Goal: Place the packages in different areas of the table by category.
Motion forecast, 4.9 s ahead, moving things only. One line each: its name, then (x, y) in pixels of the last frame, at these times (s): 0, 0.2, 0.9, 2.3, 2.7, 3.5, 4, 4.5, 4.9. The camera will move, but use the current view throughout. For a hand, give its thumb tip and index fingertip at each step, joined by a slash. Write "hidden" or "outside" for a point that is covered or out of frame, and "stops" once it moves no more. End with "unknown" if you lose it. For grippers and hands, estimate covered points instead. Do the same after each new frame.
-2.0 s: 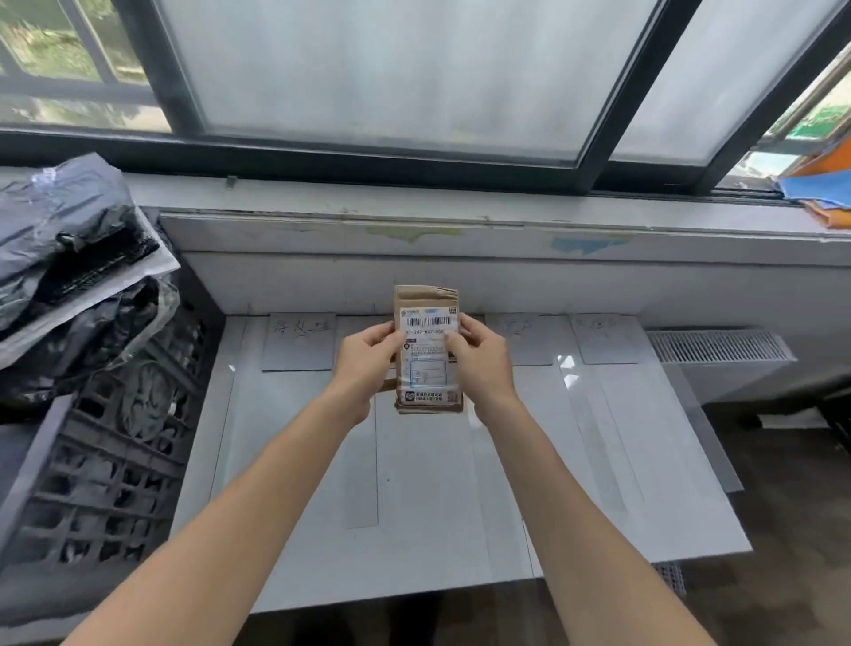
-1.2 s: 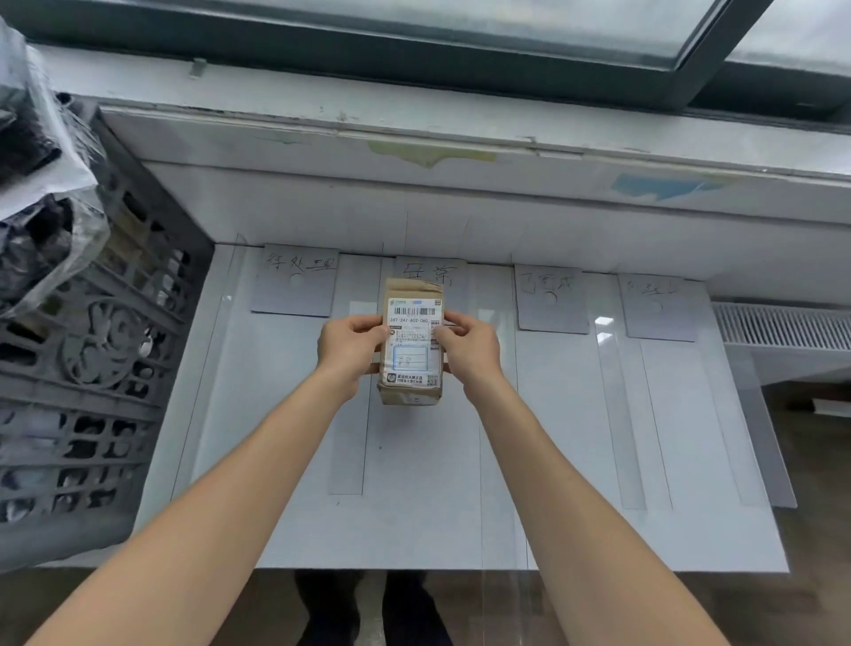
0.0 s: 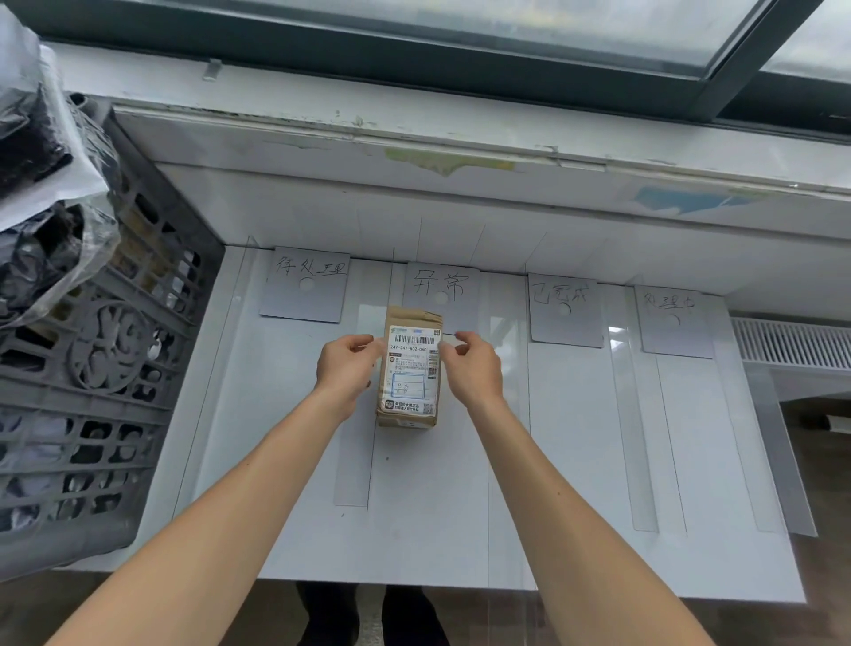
squarish cardboard box: hidden hidden outside outside outside outside (158, 248) (493, 311) (504, 347)
left hand: (379, 340)/(370, 338) (358, 291)/(336, 276) outside outside outside outside (102, 215)/(147, 209) (438, 286)/(436, 279) (467, 330)/(465, 318)
right hand: (443, 340)/(456, 332) (424, 283)/(445, 265) outside outside outside outside (263, 210)/(273, 175) (541, 283)/(536, 275) (544, 334)/(539, 327)

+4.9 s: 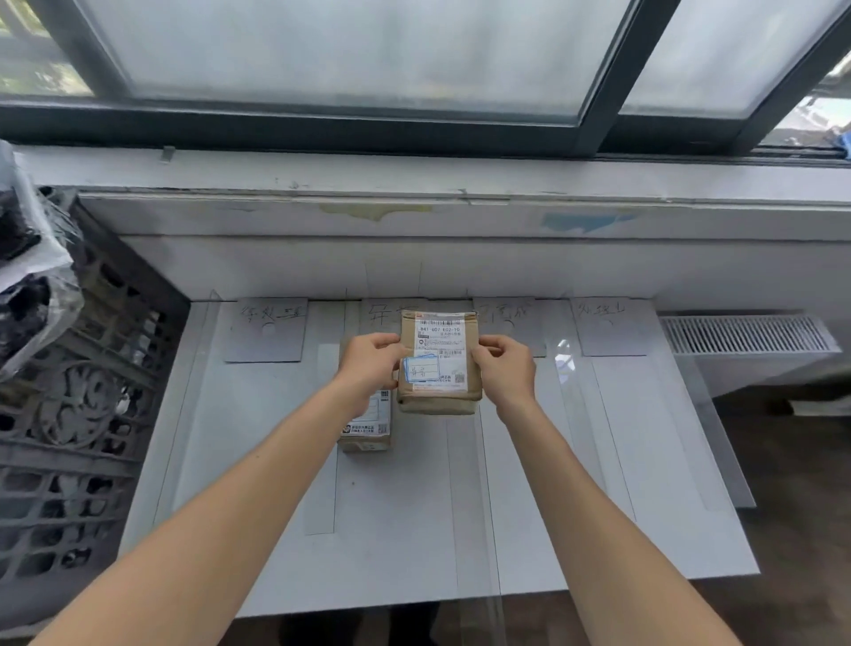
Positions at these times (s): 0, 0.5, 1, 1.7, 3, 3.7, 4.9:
squarish cardboard box: (439, 361) (434, 375) (431, 378) (421, 396) stops
large flat cardboard box: outside outside outside outside outside outside (76, 360)
left hand: (405, 350)/(406, 340) (409, 368)/(414, 367) (434, 390)/(408, 368) (292, 309)/(261, 265) outside unknown
right hand: (476, 346)/(473, 341) (466, 370)/(457, 361) (455, 369)/(455, 369) (328, 308)/(343, 264) outside outside outside

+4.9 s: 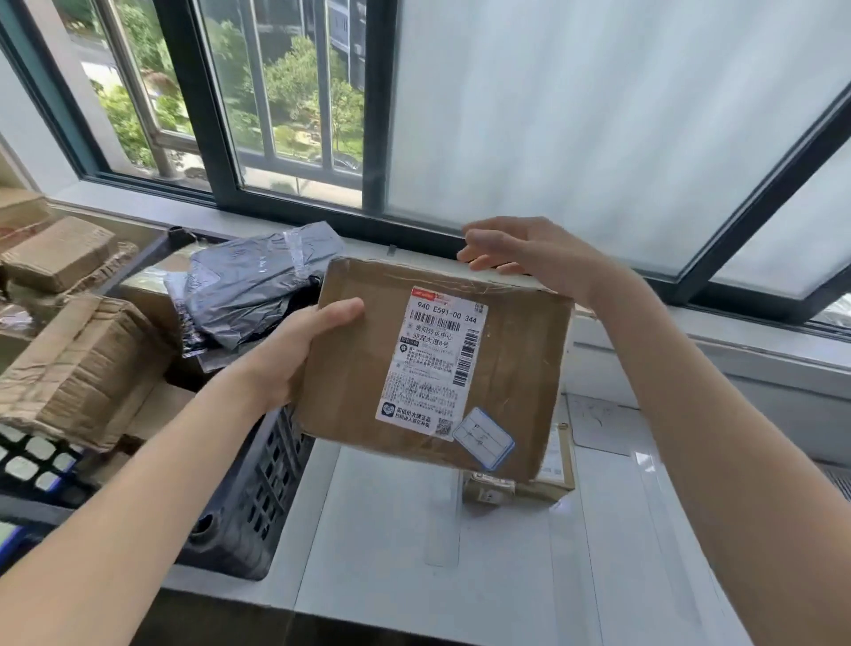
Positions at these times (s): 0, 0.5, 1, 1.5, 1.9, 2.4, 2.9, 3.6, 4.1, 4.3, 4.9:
large flat cardboard box: (433, 369) (475, 386) (554, 463) (542, 597) (534, 618) (514, 596) (507, 584) (506, 577) (504, 574) (504, 573) (505, 562)
left hand: (363, 306)/(379, 319) (408, 341)/(424, 357) (495, 421)/(499, 428) (493, 618)/(480, 615) outside outside outside/(468, 639) (477, 643)/(471, 639) outside/(469, 641) outside/(471, 643) (479, 499)/(446, 452)
right hand: (466, 235)/(457, 236) (568, 345)/(551, 336) (651, 437)/(635, 460) (594, 516)/(593, 525) (534, 524)/(532, 508) (509, 529)/(509, 502) (500, 527)/(502, 501) (505, 530)/(503, 506) (547, 537)/(556, 510) (551, 546)/(560, 515) (524, 486)/(532, 448)

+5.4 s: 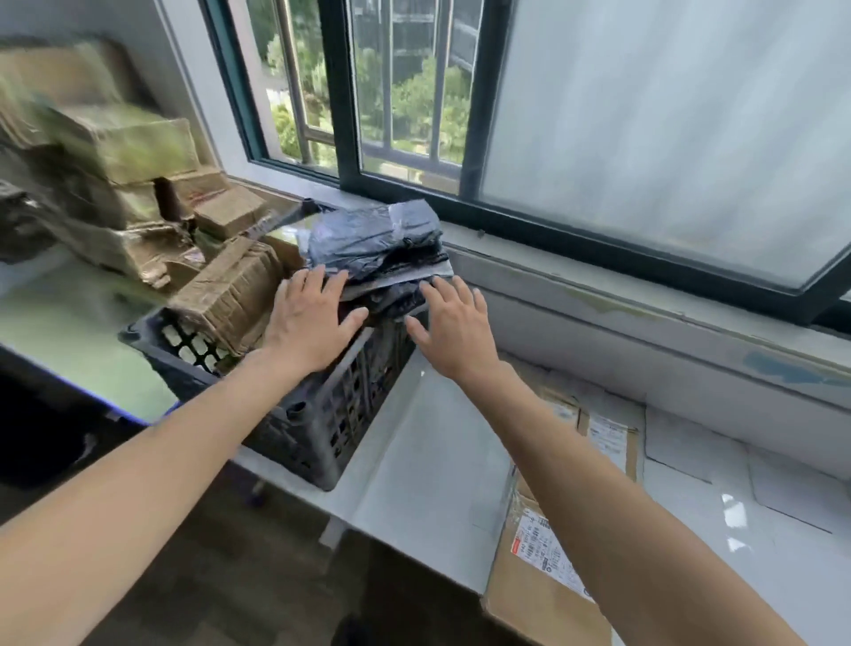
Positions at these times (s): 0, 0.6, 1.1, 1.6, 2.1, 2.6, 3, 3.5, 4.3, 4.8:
creased brick-shaped cardboard box: (229, 293) (229, 293) (262, 298) (300, 228) (394, 254) (466, 262) (489, 284) (515, 294) (504, 322) (581, 363)
left hand: (362, 307)/(337, 271) (235, 305)/(197, 269) (245, 302)/(202, 265) (299, 280)/(272, 212) (343, 221)/(341, 210) (433, 239)/(439, 223) (470, 253)/(474, 239) (497, 269)/(498, 262) (500, 294)/(496, 292) (594, 345)/(589, 336)
right hand: (409, 315)/(425, 281) (249, 307)/(262, 281) (253, 308)/(264, 286) (275, 209)/(310, 222) (407, 231)/(407, 217) (491, 231)/(497, 227) (543, 234)/(557, 230) (545, 272)/(548, 256) (484, 316)/(550, 280) (580, 352)/(659, 334)

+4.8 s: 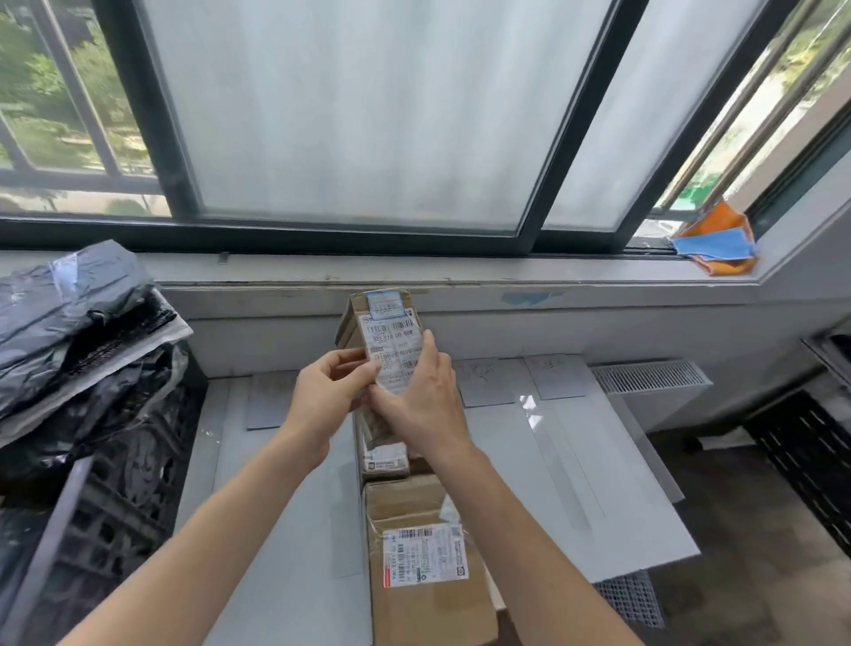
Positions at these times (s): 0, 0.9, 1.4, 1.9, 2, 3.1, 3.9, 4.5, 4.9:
creased brick-shaped cardboard box: (383, 360) (567, 379) (567, 411) (557, 425) (556, 426) (565, 395) stops
left hand: (378, 363)/(371, 353) (596, 362)/(609, 360) (597, 395)/(602, 392) (583, 406)/(586, 403) (583, 405)/(586, 402) (524, 313)/(501, 287) outside outside outside
right hand: (367, 377)/(430, 326) (625, 367)/(618, 360) (621, 396)/(611, 389) (610, 406)/(600, 401) (609, 406)/(600, 401) (552, 315)/(564, 293) (23, 282)/(45, 217) outside outside

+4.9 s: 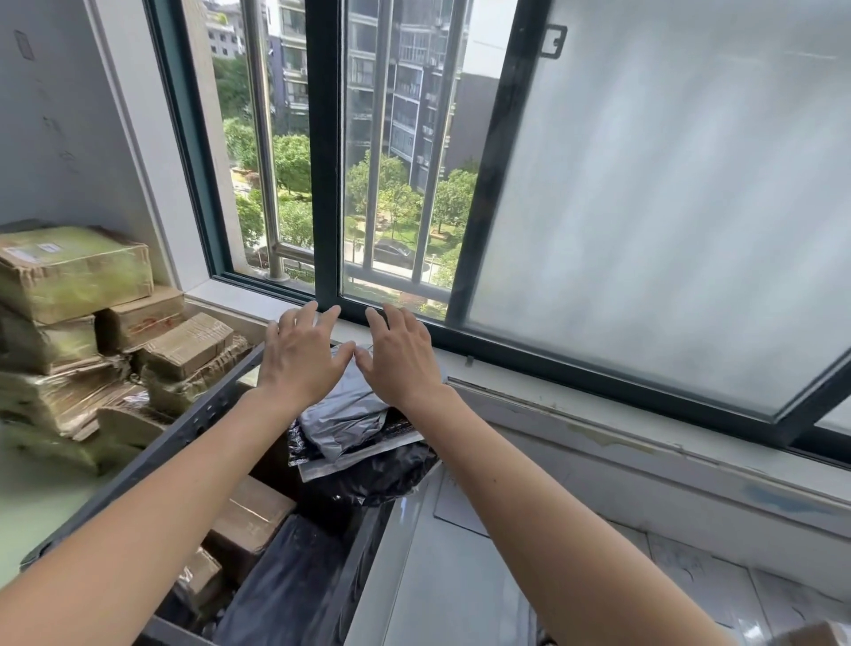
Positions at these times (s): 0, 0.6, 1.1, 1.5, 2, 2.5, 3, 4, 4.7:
gray plastic mailer bag: (346, 404) (364, 386) (368, 386) (372, 393) (356, 353) (401, 340) (425, 354) (502, 351) (530, 486)
left hand: (351, 341)/(332, 306) (337, 387)/(314, 363) (310, 398)/(286, 378) (321, 405)/(315, 399) (313, 329)/(308, 327) (409, 381)/(429, 361) (405, 404)/(439, 385) (438, 326)/(422, 307) (482, 453)/(479, 483)
right hand: (357, 344)/(373, 307) (405, 379)/(432, 358) (420, 375)/(425, 365) (436, 389)/(437, 383) (436, 372)/(440, 367) (474, 295)/(411, 327) (468, 360)/(468, 356) (528, 366)/(525, 350) (564, 495)/(574, 489)

